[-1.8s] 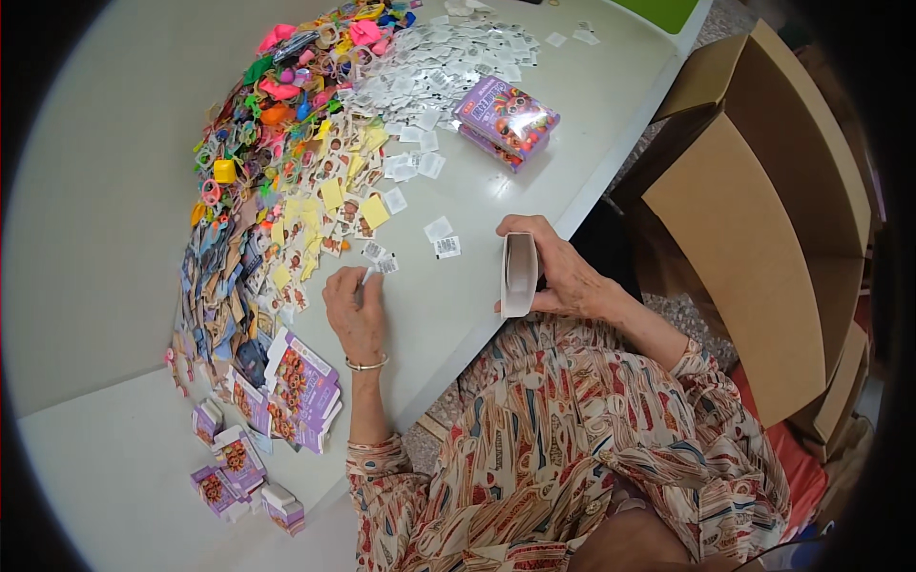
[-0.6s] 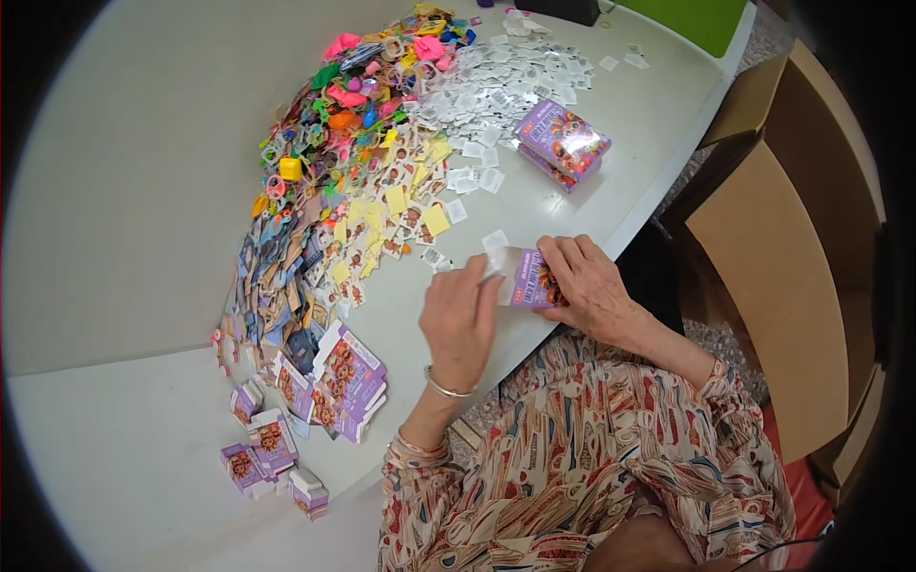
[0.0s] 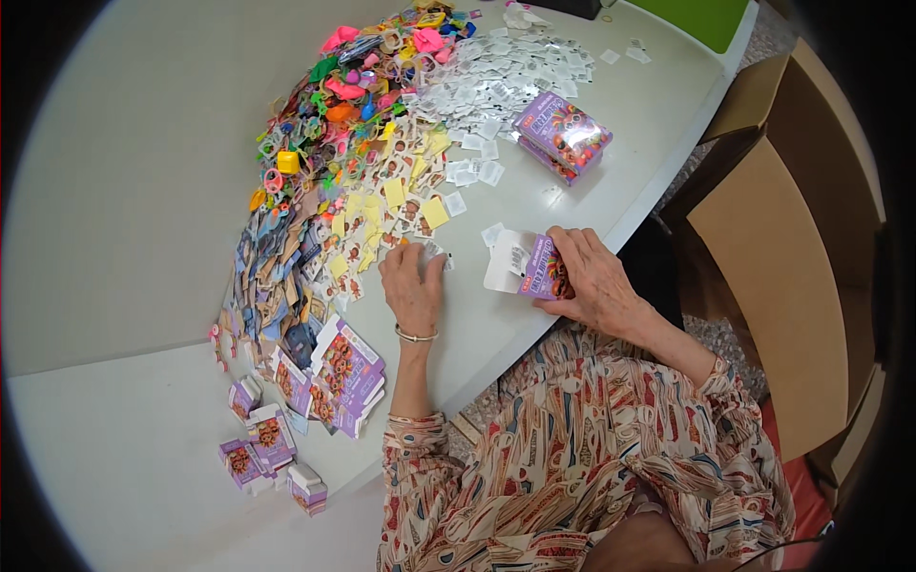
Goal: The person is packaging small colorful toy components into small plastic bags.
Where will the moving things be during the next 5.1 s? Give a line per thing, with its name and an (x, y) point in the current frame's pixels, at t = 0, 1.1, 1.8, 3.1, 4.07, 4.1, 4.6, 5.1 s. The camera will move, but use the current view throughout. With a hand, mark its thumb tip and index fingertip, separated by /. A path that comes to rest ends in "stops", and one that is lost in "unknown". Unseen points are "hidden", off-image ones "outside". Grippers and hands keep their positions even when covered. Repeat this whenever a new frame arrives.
purple printed carton: (550, 269) (550, 265) (527, 256) (517, 250) (536, 253) (536, 254) (532, 249) (525, 245)
cartoon sticker with yellow back: hidden hidden (335, 225) (465, 234) (518, 244) (517, 243) (510, 226) (494, 232)
left hand: (432, 255)/(421, 249) (373, 250)/(363, 245) (341, 239)/(339, 237) (435, 237)/(434, 232) (487, 260)/(489, 255) (492, 261)/(492, 256) (498, 245)/(493, 237) (446, 233)/(442, 222)
right hand: (547, 304)/(552, 233) (548, 300)/(555, 227) (529, 291)/(536, 218) (522, 286)/(530, 218) (532, 286)/(541, 215) (531, 287)/(541, 215) (530, 287)/(509, 230) (529, 293)/(506, 230)

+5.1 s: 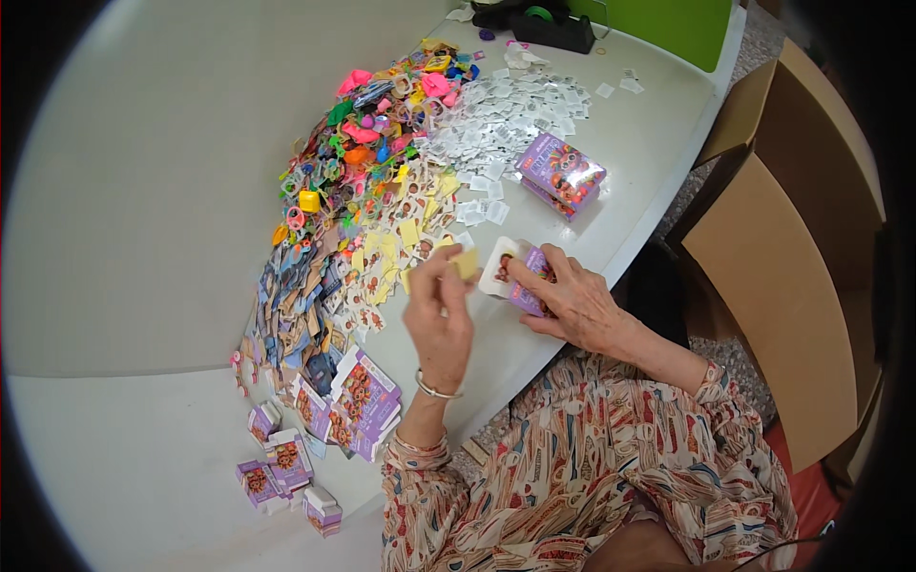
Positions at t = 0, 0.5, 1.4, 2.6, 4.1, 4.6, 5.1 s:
purple printed carton: (532, 279) (563, 259) (541, 277) stops
yellow plastic toy block: (309, 200) (309, 200) (389, 227) (503, 263) hidden hidden hidden
left hand: (459, 270)/(455, 260) (338, 208)/(339, 209) (369, 224)/(389, 207) (493, 273)/(485, 249) (367, 205)/(360, 210) (499, 240)/(503, 230) (506, 237)/(507, 225)
right hand: (537, 324)/(514, 266) (533, 309)/(574, 229) (532, 310)/(551, 242) (537, 307)/(550, 248) (533, 300)/(554, 244) stops

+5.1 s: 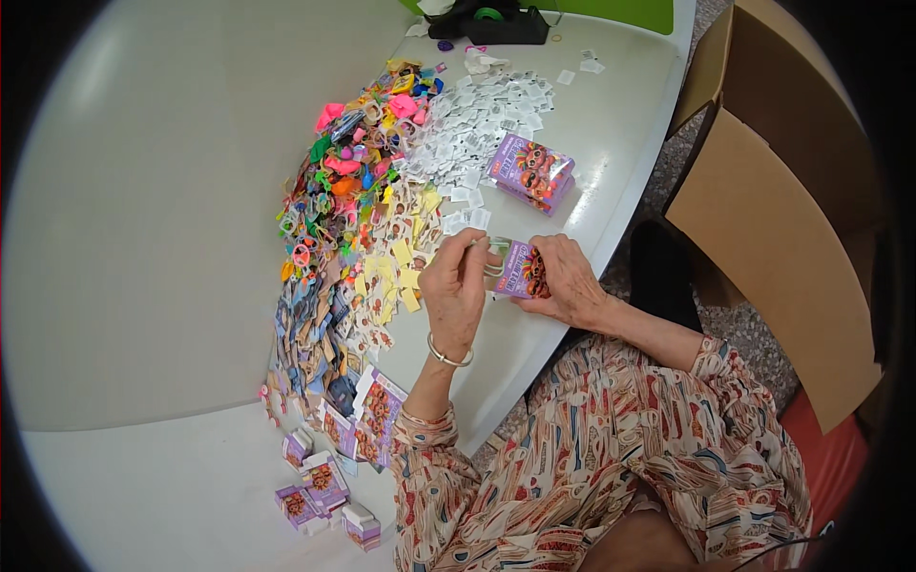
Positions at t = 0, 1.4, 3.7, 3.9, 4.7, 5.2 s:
purple printed carton: (524, 270) (546, 267) (534, 157) (541, 160) stops
purple printed carton: (381, 408) (381, 408) (377, 402) (378, 409) (473, 321) (501, 329)
left hand: (482, 244)/(481, 232) (504, 268)/(516, 245) (418, 399)/(373, 384) (406, 399)/(374, 383) (468, 325)/(439, 306) (508, 341)/(486, 300)
right hand: (523, 302)/(531, 241) (540, 301)/(537, 229) (520, 169)/(531, 104) (495, 228)/(478, 156) (505, 340)/(504, 266) (529, 358)/(523, 310)

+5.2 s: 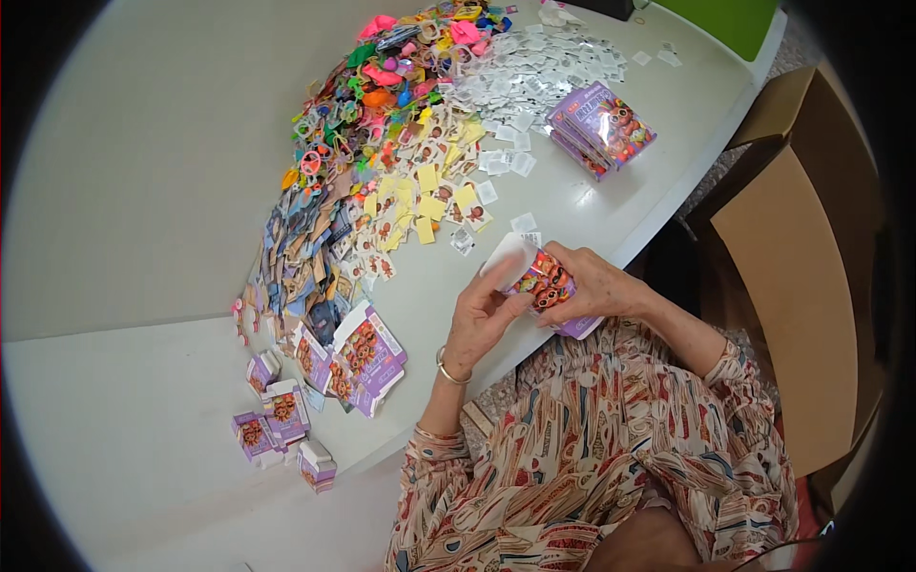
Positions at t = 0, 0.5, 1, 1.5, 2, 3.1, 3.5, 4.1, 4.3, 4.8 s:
purple printed carton: (548, 283) (570, 298) (573, 295) (573, 297) (511, 269) (509, 286) (510, 280) (602, 244) stops
dark picture card: hidden hidden hidden hidden hidden (353, 240) (460, 264) (591, 224) (600, 224) (590, 227)
left hand: (525, 299)/(510, 251) (544, 311)/(541, 264) (519, 283)/(526, 267) (531, 307)/(533, 278) (485, 263)/(490, 246) (333, 253)/(328, 247) (423, 277)/(419, 263) (516, 246)/(510, 232) (532, 233)/(520, 220) (525, 230)/(522, 225)
right hand: (545, 323)/(547, 271) (555, 329)/(555, 284) (555, 328)/(559, 280) (552, 328)/(560, 280) (561, 337)/(546, 211) (525, 314)/(527, 239) (527, 309)/(526, 231) (608, 272)/(626, 201) (613, 271)/(633, 202) (609, 273)/(624, 208)

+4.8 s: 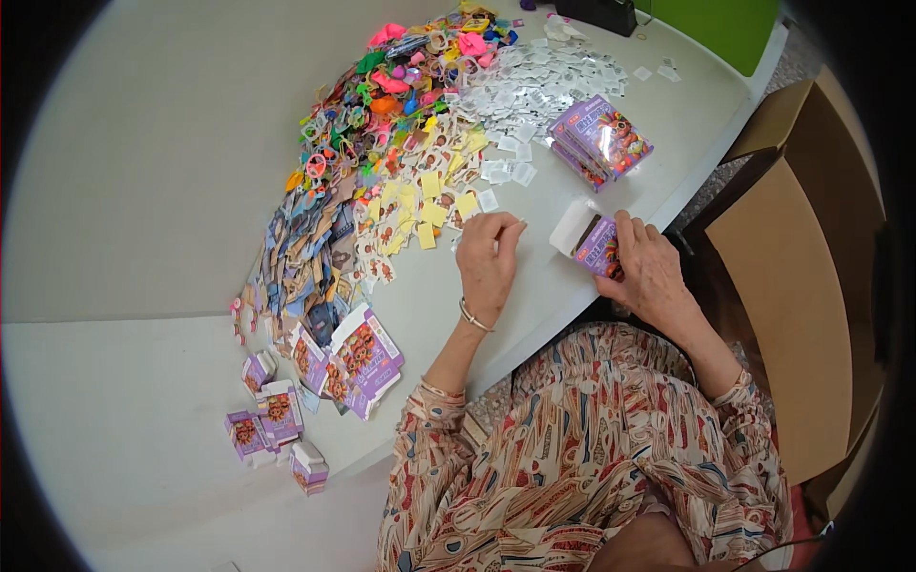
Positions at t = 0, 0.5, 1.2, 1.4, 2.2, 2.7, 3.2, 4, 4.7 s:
purple printed carton: (603, 247) (555, 258) (522, 264) (533, 256) (539, 243) (539, 236) (542, 236) (536, 228) (551, 240)
dark picture card: (587, 235) (540, 242) (508, 253) (517, 244) (523, 227) (523, 223) (523, 223) (516, 213) hidden
left hand: (523, 236)/(520, 231) (470, 237)/(466, 228) (479, 258)/(484, 246) (476, 247)/(482, 233) (364, 205)/(376, 207) (406, 157)/(394, 156) (395, 157)/(393, 151) (470, 229)/(467, 216) (525, 254)/(522, 222)
right hand: (605, 280)/(621, 216) (565, 291)/(570, 229) (540, 292)/(540, 232) (544, 289)/(549, 225) (541, 272)/(557, 211) (539, 271)/(557, 214) (536, 270)/(559, 223) (528, 265)/(549, 190) (548, 270)/(546, 199)

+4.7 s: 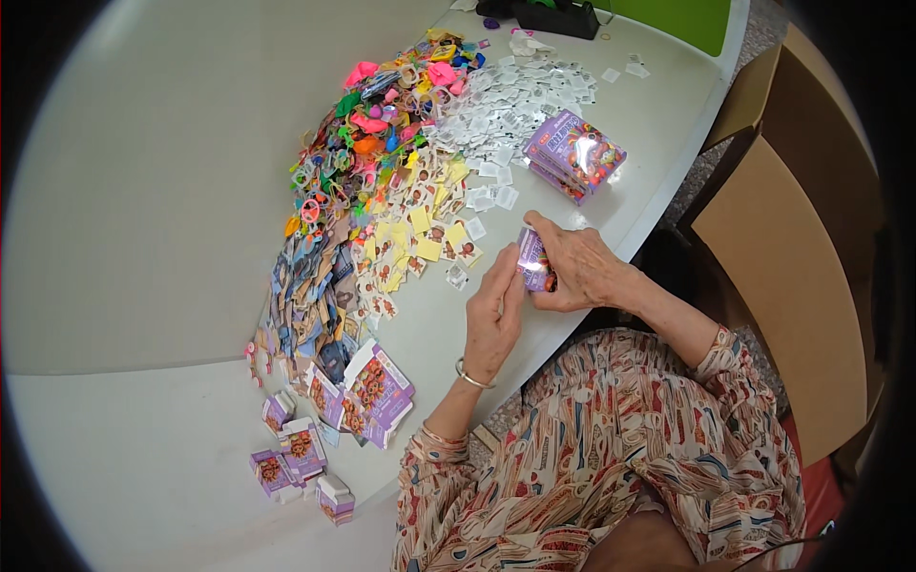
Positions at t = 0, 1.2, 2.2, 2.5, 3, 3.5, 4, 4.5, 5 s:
purple printed carton: (537, 262) (543, 284) (545, 238) stops
purple printed carton: (378, 383) (378, 383) (432, 344) (481, 308) (500, 307) (519, 322) (530, 316) (530, 319) (541, 332)
left hand: (517, 277)/(510, 246) (532, 284)/(526, 259) (412, 320)/(405, 328) (471, 286)/(462, 288) (480, 316)/(463, 285) (504, 337)/(483, 276) (513, 328)/(487, 283) (488, 307)/(489, 292) (494, 326)/(498, 305)
right hand: (540, 288)/(530, 221) (546, 298)/(528, 239) (481, 363)/(483, 295) (491, 346)/(500, 265) (504, 334)/(510, 295) (521, 340)/(513, 314) (523, 328)/(519, 307) (528, 333)/(525, 313) (530, 317)/(528, 304)

